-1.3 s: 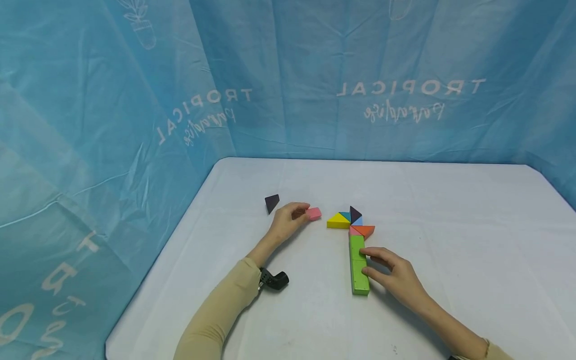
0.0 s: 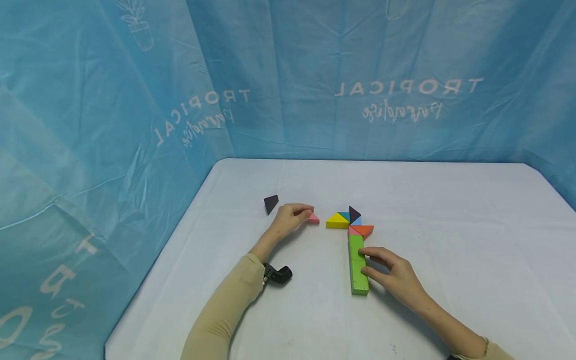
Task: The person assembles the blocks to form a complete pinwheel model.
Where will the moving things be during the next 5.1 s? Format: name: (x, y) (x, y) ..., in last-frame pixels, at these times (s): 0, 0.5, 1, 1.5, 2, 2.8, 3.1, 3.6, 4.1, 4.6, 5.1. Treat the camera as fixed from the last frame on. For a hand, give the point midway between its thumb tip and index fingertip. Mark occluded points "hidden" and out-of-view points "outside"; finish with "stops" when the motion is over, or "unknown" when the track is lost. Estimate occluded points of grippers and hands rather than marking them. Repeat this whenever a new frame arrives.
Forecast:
small pink triangular block: (313, 219) (311, 213) (312, 214) (309, 206) (338, 220) (340, 236) (339, 236) (342, 232) stops
left hand: (307, 209) (311, 211) (309, 213) (305, 207) (331, 222) (335, 235) (334, 234) (335, 230) (337, 231) (338, 228) (336, 224)

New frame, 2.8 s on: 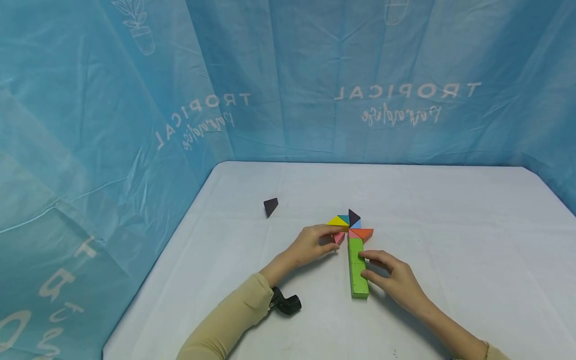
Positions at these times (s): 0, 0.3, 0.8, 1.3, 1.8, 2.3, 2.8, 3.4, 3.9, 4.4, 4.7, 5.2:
dark brown triangular block: (270, 206) (270, 206) (270, 206) (270, 206) (270, 206) (270, 206) (270, 206) (270, 206) (272, 205) (268, 196) (272, 192) (283, 191)
left hand: (335, 237) (334, 237) (335, 233) (337, 234) (337, 231) (335, 227) (271, 184) (257, 198) (264, 207) (260, 199) (265, 195) (275, 194)

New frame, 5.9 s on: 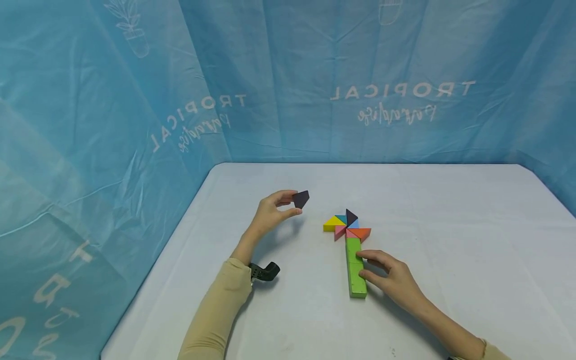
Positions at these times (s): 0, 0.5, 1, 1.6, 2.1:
dark brown triangular block: (301, 199) (324, 213) (334, 228) (336, 243) hidden
left hand: (294, 202) (316, 216) (327, 230) (331, 245) unknown

